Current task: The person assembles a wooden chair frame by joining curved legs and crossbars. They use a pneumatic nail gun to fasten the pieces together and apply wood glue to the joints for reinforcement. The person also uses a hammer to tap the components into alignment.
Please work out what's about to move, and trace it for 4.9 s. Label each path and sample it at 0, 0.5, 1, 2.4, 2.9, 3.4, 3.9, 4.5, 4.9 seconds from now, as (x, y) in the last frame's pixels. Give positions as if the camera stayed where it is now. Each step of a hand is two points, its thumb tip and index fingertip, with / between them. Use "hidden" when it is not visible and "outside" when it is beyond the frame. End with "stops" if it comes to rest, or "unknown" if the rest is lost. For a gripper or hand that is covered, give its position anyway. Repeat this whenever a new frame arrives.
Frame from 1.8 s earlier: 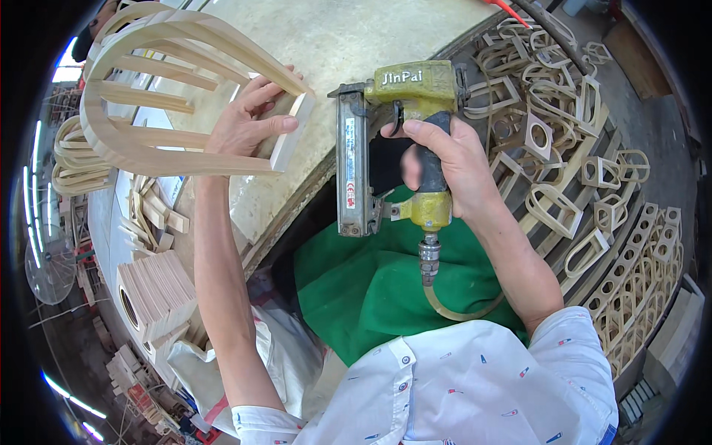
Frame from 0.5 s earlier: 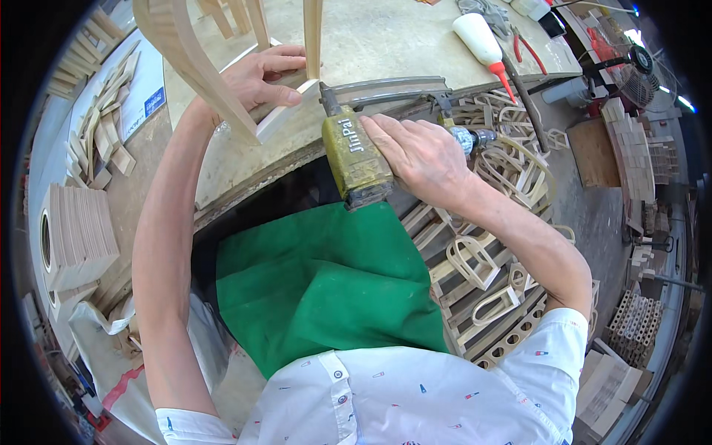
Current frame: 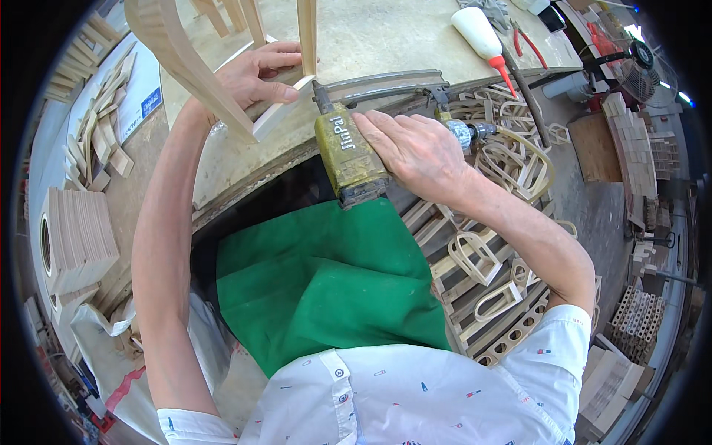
arched wooden frame: (234, 61) (229, 56) (227, 56) (247, 11) (184, 48) (193, 59) (211, 50) (204, 61) (197, 65)
yellow-green pneumatic nail gun: (373, 136) (371, 140) (369, 139) outside stops
white glue bottle with red nozzle: (481, 40) (481, 40) (481, 40) (481, 40) (481, 40) (463, 32) hidden outside hidden
left hand: (295, 98)/(310, 61) (292, 99)/(309, 62) (293, 98)/(310, 62) (160, 45)/(173, 4) (131, 128)/(130, 112) (147, 160)/(135, 133) (143, 149)/(141, 129) (133, 136)/(134, 111) (127, 125)/(126, 98)
right hand: (381, 149)/(360, 114) (380, 152)/(358, 120) (377, 151)/(361, 122) outside (312, 69)/(302, 54) (457, 44)/(470, 31) unknown

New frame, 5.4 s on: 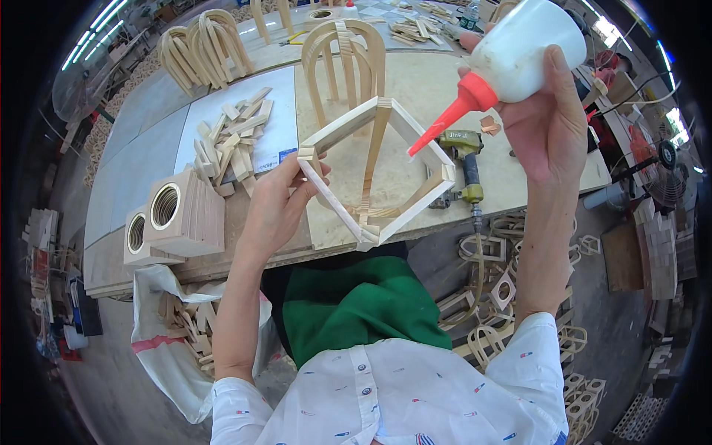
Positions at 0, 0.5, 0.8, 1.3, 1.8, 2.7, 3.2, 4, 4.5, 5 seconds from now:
arched wooden frame: (373, 176) (376, 176) (376, 174) (385, 180) (389, 180) (392, 181) (388, 186) (386, 179) stops
white glue bottle with red nozzle: (517, 58) (485, 66) (473, 73) (452, 57) (405, 53) (422, 42) (413, 60) (506, 54) (512, 57) (526, 55)
left hand: (320, 180)/(320, 162) (323, 179)/(324, 163) (319, 176)/(323, 156) (328, 180)/(329, 162) stops
right hand: (561, 55)/(516, 19) (541, 34)/(497, 3) (529, 30)/outside (486, 17)/outside (414, 21)/(402, 12) (426, 21)/(419, 4) (416, 43)/(402, 30) (510, 43)/(500, 28) (507, 46)/(501, 34) (504, 44)/(515, 29)

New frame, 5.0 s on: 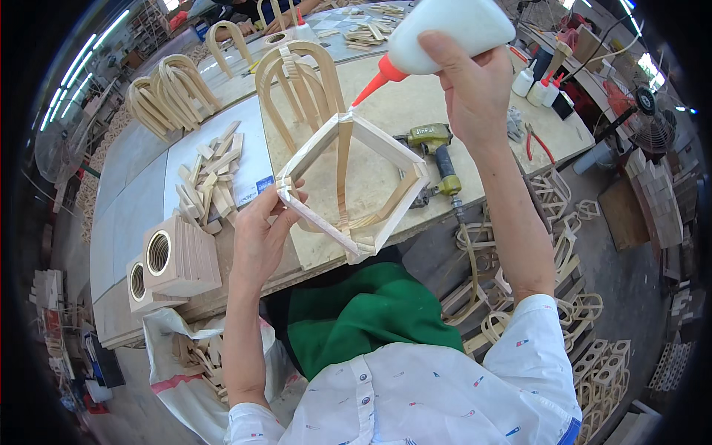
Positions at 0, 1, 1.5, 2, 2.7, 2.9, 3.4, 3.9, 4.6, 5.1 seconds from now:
arched wooden frame: (352, 187) (343, 185) (336, 185) (337, 184) (343, 182) (340, 181) (341, 182) (347, 182) (352, 184) (324, 176)
white glue bottle with red nozzle: (443, 36) (490, 73) (505, 104) (504, 96) (499, 118) (517, 114) (494, 132) (515, 122) (469, 110) (505, 129)
left hand: (297, 209)/(297, 183) (291, 207)/(291, 183) (290, 204)/(287, 181) (289, 204)/(287, 182) (292, 202)/(292, 179) (291, 202)/(291, 178) (300, 200)/(296, 179) (306, 201)/(301, 183) (311, 202)/(305, 182) (286, 207)/(282, 193)
right hand: (430, 31)/(443, 11) (500, 66)/(492, 49) (524, 102)/(503, 73) (521, 92)/(500, 70) (521, 116)/(495, 83) (539, 112)/(519, 80) (517, 133)/(487, 87) (545, 123)/(515, 82) (488, 104)/(470, 77) (496, 123)/(500, 111)

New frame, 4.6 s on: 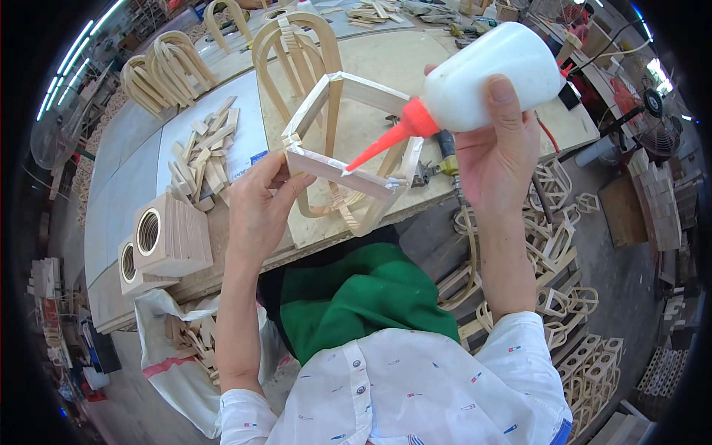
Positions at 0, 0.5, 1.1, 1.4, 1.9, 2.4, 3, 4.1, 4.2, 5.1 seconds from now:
arched wooden frame: (350, 158) (321, 149) (319, 142) (329, 139) (330, 129) (333, 129) (312, 133) (337, 150) stops
white glue bottle with red nozzle: (481, 82) (514, 113) (501, 129) (496, 135) stops
square wooden plate with round hole: (148, 231) (148, 231) (148, 231) (148, 231) (148, 231) (153, 218) (125, 169) (335, 88) stops
left hand: (307, 176)/(301, 154) (280, 181)/(276, 166) (292, 187)/(279, 173) (304, 187)/(286, 175) (184, 215)/(175, 203) (173, 220)/(159, 214) (136, 200)/(129, 171) (314, 139)/(339, 105) (329, 139)/(349, 105) (332, 137)/(347, 105)
right hand: (503, 75)/(482, 51) (504, 104)/(508, 94) (457, 130)/(462, 107) (368, 187)/(367, 168) (376, 155)/(371, 147) (368, 153)/(366, 146) (353, 155)/(369, 157) (347, 154)/(363, 153) stops

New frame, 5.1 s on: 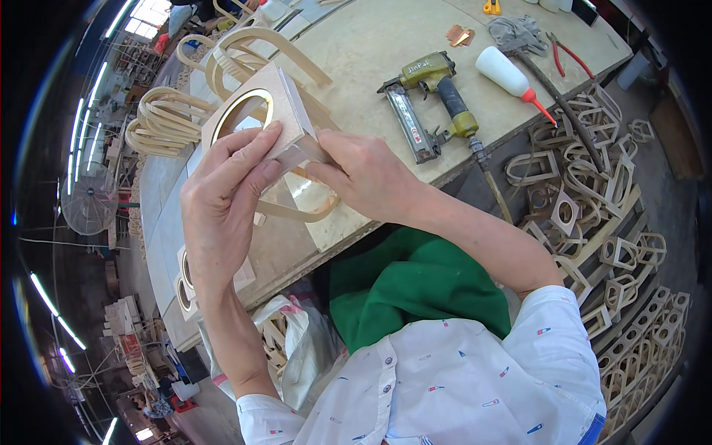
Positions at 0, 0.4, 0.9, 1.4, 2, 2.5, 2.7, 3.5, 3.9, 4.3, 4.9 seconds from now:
arched wooden frame: (295, 169) (294, 171) (308, 167) (301, 165) (291, 180) (284, 184) (286, 185) (279, 183) (279, 175) (284, 168) (278, 179)
yellow-green pneumatic nail gun: (426, 100) (426, 100) (426, 100) (426, 100) (441, 85) (313, 83) (255, 119) (274, 68) (304, 36) (280, 47) (183, 165)
square wooden plate with round hole: (250, 120) (248, 123) (251, 121) (244, 127) (233, 137) (226, 146) (225, 145) (230, 144) (230, 136) (232, 137) (217, 148)
left hand: (271, 165)/(272, 126) (274, 165)/(268, 131) (267, 166)/(263, 131) (277, 166)/(270, 131) (280, 158)/(277, 128) (281, 159)/(272, 134) (282, 160)/(274, 136) (262, 192)/(241, 142) (252, 181)/(219, 154) (268, 170)/(226, 152) (271, 171)/(224, 155)
right hand: (307, 170)/(330, 159) (307, 172)/(323, 161) (341, 149)/(336, 124) (425, 65)/(440, 58) (434, 82)/(441, 80) (323, 58)/(393, 47) (271, 75)/(360, 60) (293, 48)/(368, 30) (319, 17)/outside (309, 17)/(344, 1) (186, 145)/(213, 97)

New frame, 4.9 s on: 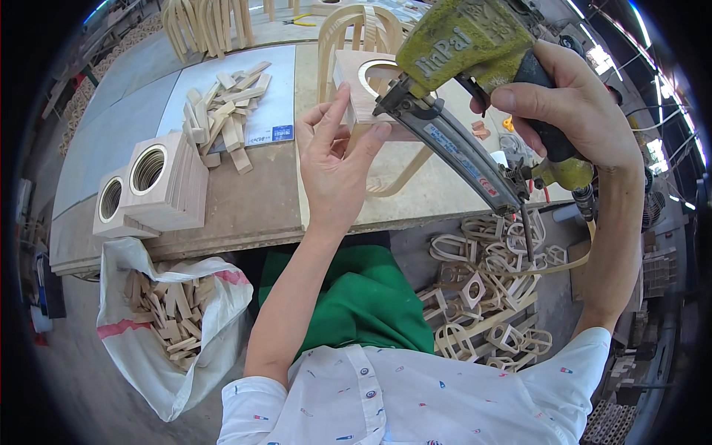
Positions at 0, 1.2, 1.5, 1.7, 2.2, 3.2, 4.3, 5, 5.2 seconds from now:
arched wooden frame: (384, 142) (383, 145) (389, 145) (390, 147) (365, 153) (404, 160) (404, 167) (373, 138) (362, 135)
yellow-green pneumatic nail gun: (489, 100) (480, 97) (488, 100) (490, 100) (552, 114) (572, 160) (596, 200) (536, 168) (524, 164)
square wooden plate with round hole: (380, 80) (374, 83) (379, 84) (380, 85) (358, 101) (401, 97) (403, 99) (370, 68) (359, 62)
left hand: (386, 132)/(347, 86) (381, 139)/(354, 91) (387, 143)/(361, 92) (390, 146)/(363, 94) (291, 114)/(299, 74) (421, 144)/(416, 114) (420, 146)/(418, 117) (333, 90)/(346, 71) (333, 91)/(346, 64)
right hand: (495, 95)/(484, 80) (486, 94)/(479, 75) (495, 102)/(510, 107) (492, 108)/(520, 120) (528, 89)/(534, 102) (554, 140)/(561, 155) (565, 170)/(578, 176) (519, 164)/(520, 165) (508, 163)/(509, 167)

